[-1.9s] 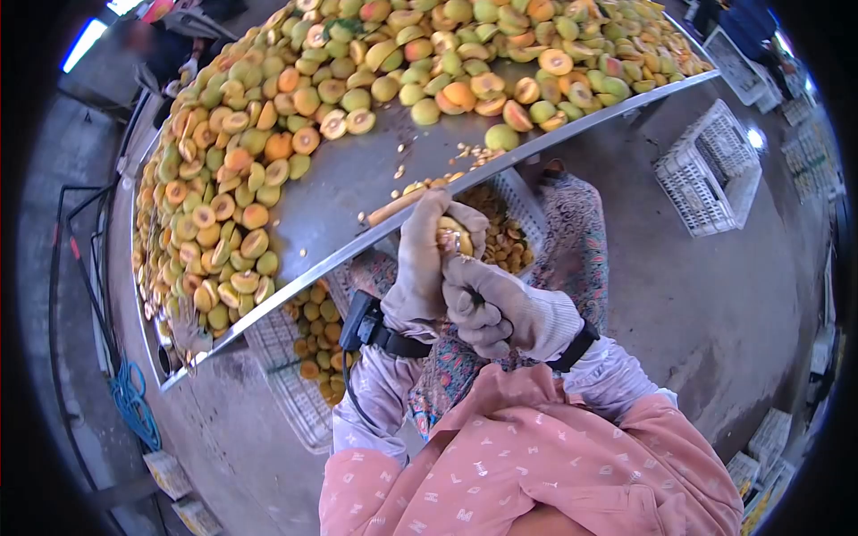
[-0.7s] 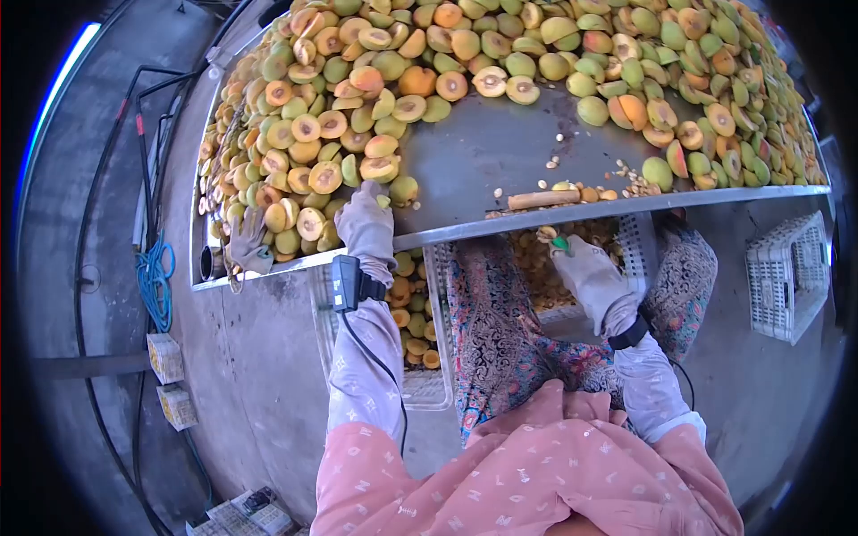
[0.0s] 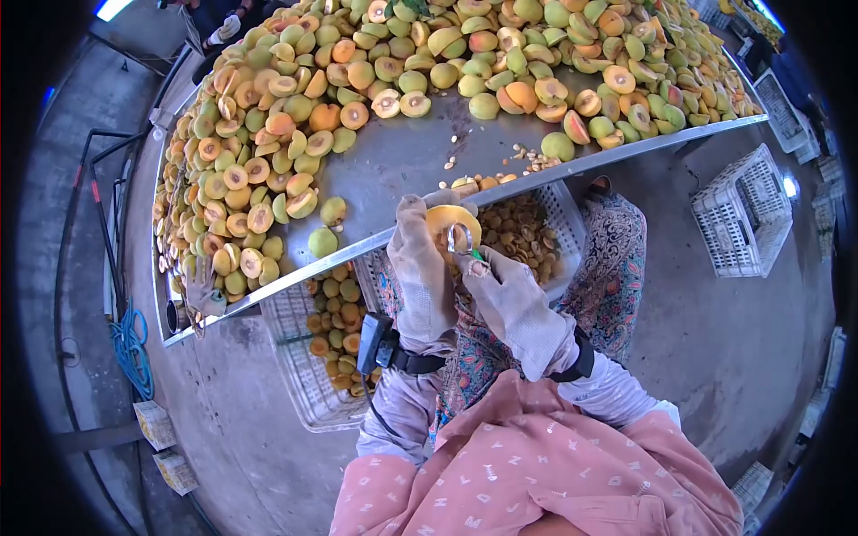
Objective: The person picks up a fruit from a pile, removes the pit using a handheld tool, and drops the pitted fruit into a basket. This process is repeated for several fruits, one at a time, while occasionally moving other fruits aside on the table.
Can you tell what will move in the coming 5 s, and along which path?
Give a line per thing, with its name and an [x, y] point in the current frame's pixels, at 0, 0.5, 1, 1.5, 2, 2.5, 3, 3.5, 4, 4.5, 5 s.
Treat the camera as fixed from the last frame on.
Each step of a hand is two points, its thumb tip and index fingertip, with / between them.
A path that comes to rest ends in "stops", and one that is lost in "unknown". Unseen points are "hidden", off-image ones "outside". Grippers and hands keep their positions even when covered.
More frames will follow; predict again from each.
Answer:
green-handled pitting tool: [469, 249] [466, 260] [461, 274] [488, 272] [467, 288] [492, 239] [478, 235] [486, 245] [486, 259] stops
yellow-orange peach half: [453, 228] [456, 240] [459, 252] [487, 239] hidden hidden hidden hidden hidden hidden hidden
green peach half: [322, 243] [322, 243] [322, 243] [322, 243] [322, 243] [333, 209] [443, 192] [480, 224] [483, 238] [487, 243] [492, 240]
left hand: [405, 208]/[445, 201] [425, 222]/[440, 215] [425, 214]/[463, 222] [455, 190]/[503, 212] [423, 252]/[394, 216] [347, 215]/[320, 228] [440, 177]/[457, 165] [445, 188]/[476, 183] [457, 204]/[486, 202] [457, 212]/[484, 207] [449, 209]/[482, 204]
right hand: [465, 266]/[468, 262] [459, 273]/[458, 286] [456, 287]/[460, 319] [479, 263]/[500, 311] [458, 289]/[483, 323] [493, 247]/[494, 279] [469, 242]/[469, 283] [479, 258]/[479, 273] [475, 270]/[469, 283] [475, 279]/[470, 288] [481, 272]/[474, 282]

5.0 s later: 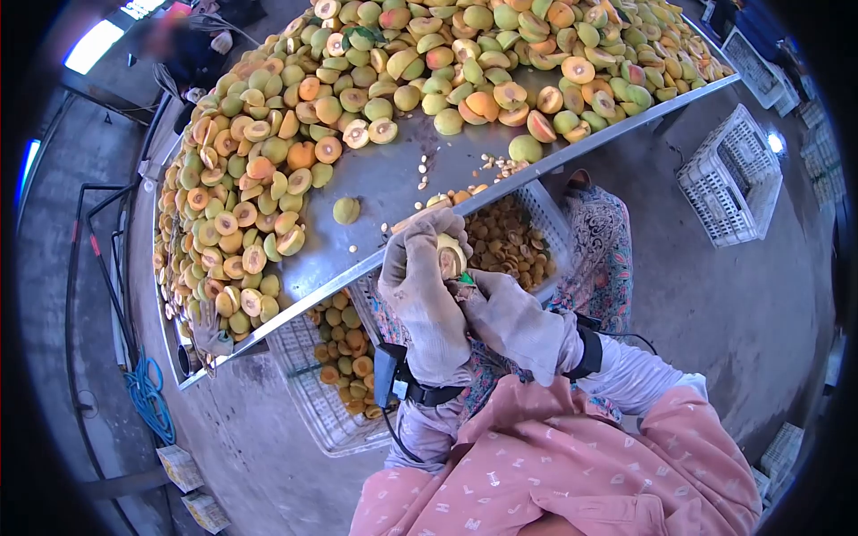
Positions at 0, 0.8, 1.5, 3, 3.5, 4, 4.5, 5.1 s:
green-handled pitting tool: [463, 276] [478, 276] [429, 248] [472, 277] [489, 278] [473, 266] [447, 266] [455, 265]
green peach half: [449, 256] [365, 310] hidden hidden hidden hidden hidden hidden
yellow-green peach half: [346, 210] [346, 210] [378, 206] [474, 253] [483, 239] hidden hidden hidden
large yellow peach half: [290, 241] [290, 241] [290, 241] [290, 241] [290, 241] [290, 241] [318, 231] [436, 249]
small pale green peach half: hidden hidden hidden hidden hidden hidden [280, 220] [299, 234]
red-blushed peach half: hidden hidden hidden hidden hidden hidden [331, 207] [377, 156]
left hand: [407, 233]/[439, 222] [367, 283]/[357, 280] [363, 199]/[385, 188] [453, 218]/[488, 223] [460, 210]/[496, 212] [291, 289]/[297, 297] [323, 226]/[308, 225] [441, 244]/[416, 220]
right hand: [452, 286]/[450, 296] [480, 272]/[505, 317] [430, 258]/[440, 293] [475, 271]/[492, 328] [493, 260]/[521, 314] [473, 274]/[489, 268] [440, 281]/[463, 273] [451, 259]/[445, 265]

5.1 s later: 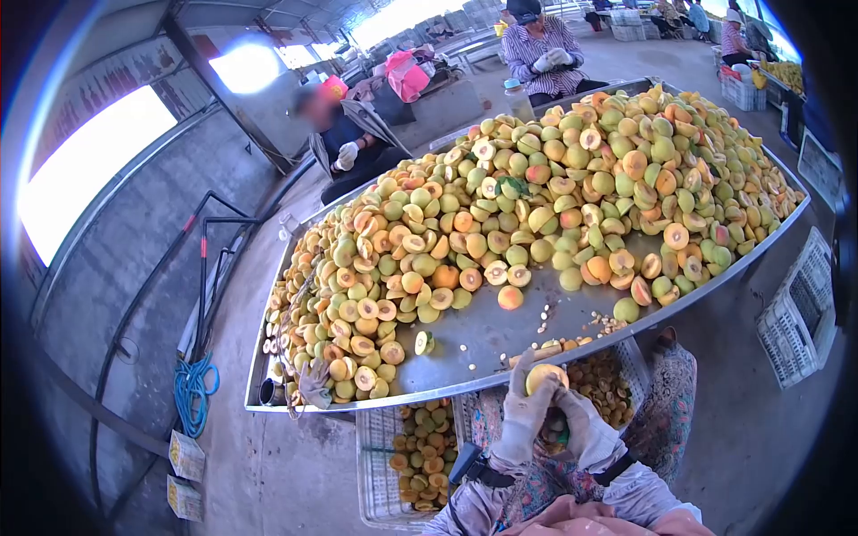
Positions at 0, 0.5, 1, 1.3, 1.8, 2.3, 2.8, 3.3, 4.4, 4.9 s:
green-handled pitting tool: [555, 395] [563, 394] [548, 400] [547, 406] [552, 404] [558, 401] [561, 401] [531, 384] [545, 393] [539, 395]
large yellow peach half: [546, 381] [538, 377] [539, 384] [541, 388] [556, 391] [562, 387] hidden hidden hidden hidden
small pale green peach half: [424, 343] [424, 343] [424, 343] [424, 343] [424, 343] [424, 343] [424, 343] [468, 341] [537, 379] [539, 378]
left hand: [550, 378]/[535, 356] [507, 359]/[531, 348] [509, 363]/[538, 357] [513, 363]/[541, 361] [549, 361]/[559, 370] [548, 355]/[574, 369] [409, 381]/[396, 376] [470, 340]/[462, 334] [518, 359]/[540, 356] [523, 353]/[548, 356]
right hand: [555, 390]/[548, 394] [556, 410]/[560, 409] [543, 411]/[551, 409] [540, 416]/[546, 418] [548, 412]/[555, 443] [552, 411]/[564, 434] [559, 402]/[567, 425] [530, 394]/[530, 415] [537, 399]/[538, 402] [535, 399]/[526, 425]

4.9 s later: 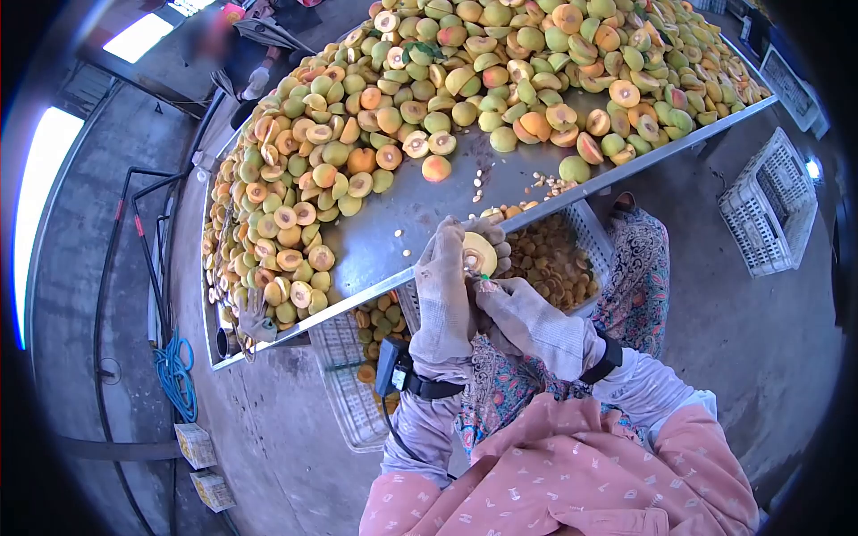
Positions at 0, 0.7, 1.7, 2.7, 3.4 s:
green-handled pitting tool: [481, 276] [511, 289] [538, 279] [475, 263] [501, 271]
small pale green peach half: [477, 255] [511, 259] hidden hidden hidden
orange peach half: hidden hidden hidden [457, 251] [487, 250]
left hand: [446, 223]/[483, 225] [482, 221]/[530, 234] [341, 171]/[323, 150] [417, 231]/[461, 227] [453, 227]/[487, 214]
right hand: [476, 282]/[473, 316] [507, 291]/[532, 329] [535, 285]/[552, 289] [471, 279]/[478, 275] [496, 282]/[494, 282]

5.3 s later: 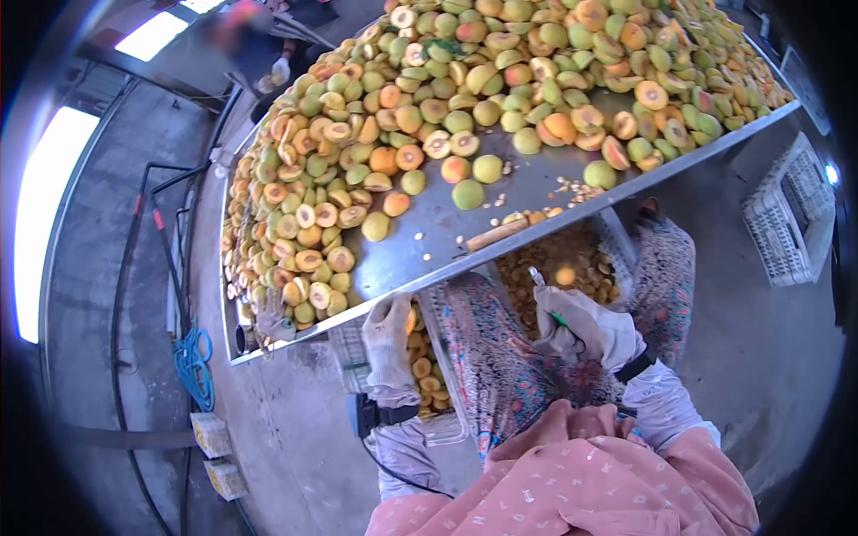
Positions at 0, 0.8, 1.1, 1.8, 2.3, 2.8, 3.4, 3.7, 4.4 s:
green-handled pitting tool: [544, 292] [502, 293] [507, 277] [522, 290] [532, 313] [534, 295] [497, 280] [493, 284] [500, 304]
yellow peach half: [375, 226] [394, 235] [463, 240] [517, 270] [534, 279] hidden hidden hidden hidden
small orange peach half: [395, 204] [395, 204] [395, 204] [395, 204] [395, 204] [395, 204] [450, 224] [476, 272] [489, 294]
left hand: [402, 301]/[398, 295] [408, 237]/[388, 225] [425, 229]/[466, 213] [483, 243]/[509, 235] [492, 242]/[547, 245] [384, 290]/[358, 281] [435, 216]/[454, 203] [433, 248]/[489, 239] [450, 258]/[496, 264]
right hand: [547, 291]/[554, 332] [508, 320]/[505, 312] [505, 293]/[503, 310] [513, 298]/[513, 309] [527, 301]/[548, 351] [530, 292]/[548, 328] [497, 287]/[502, 321] [491, 298]/[498, 299] [488, 317]/[491, 322]

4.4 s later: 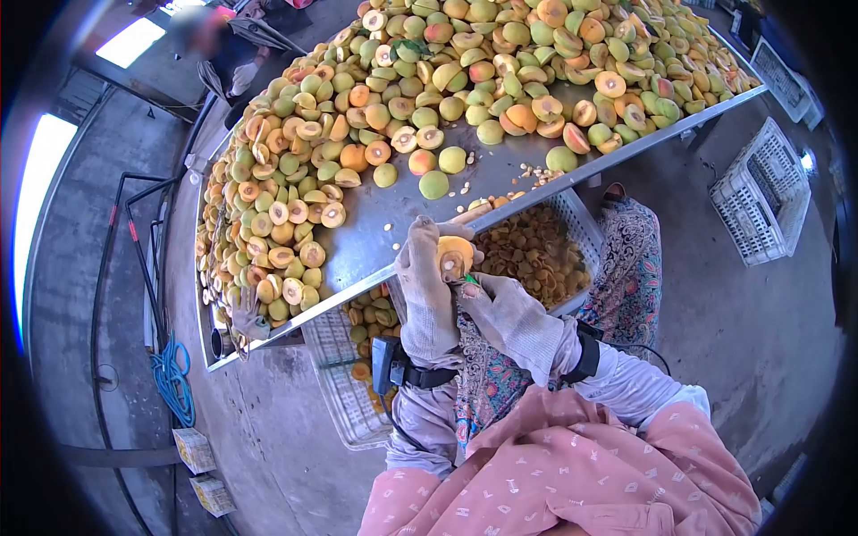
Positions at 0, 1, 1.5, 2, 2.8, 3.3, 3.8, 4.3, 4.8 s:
green-handled pitting tool: [466, 277] [504, 286] [526, 272] [530, 274] [479, 240] [480, 260] [489, 274] [515, 262] [525, 262]
small orange peach half: [453, 257] [503, 253] [434, 282] hidden hidden hidden hidden hidden hidden
large green peach half: [433, 185] [433, 185] [433, 185] [438, 179] [456, 224] [469, 238] [485, 237] hidden hidden
left hand: [414, 226]/[459, 234] [489, 215]/[508, 228] [425, 259]/[437, 260] [452, 187]/[429, 163] [419, 193]/[464, 190] [435, 204]/[471, 205] [461, 198]/[498, 208] [354, 288]/[355, 286] [406, 166]/[375, 163]
right hand: [456, 288]/[459, 297] [502, 273]/[513, 317] [523, 263]/[545, 305] [526, 273]/[534, 301] [472, 249]/[471, 269] [473, 262]/[474, 287] [483, 261]/[508, 308] [511, 256]/[523, 293] [529, 257]/[525, 292]

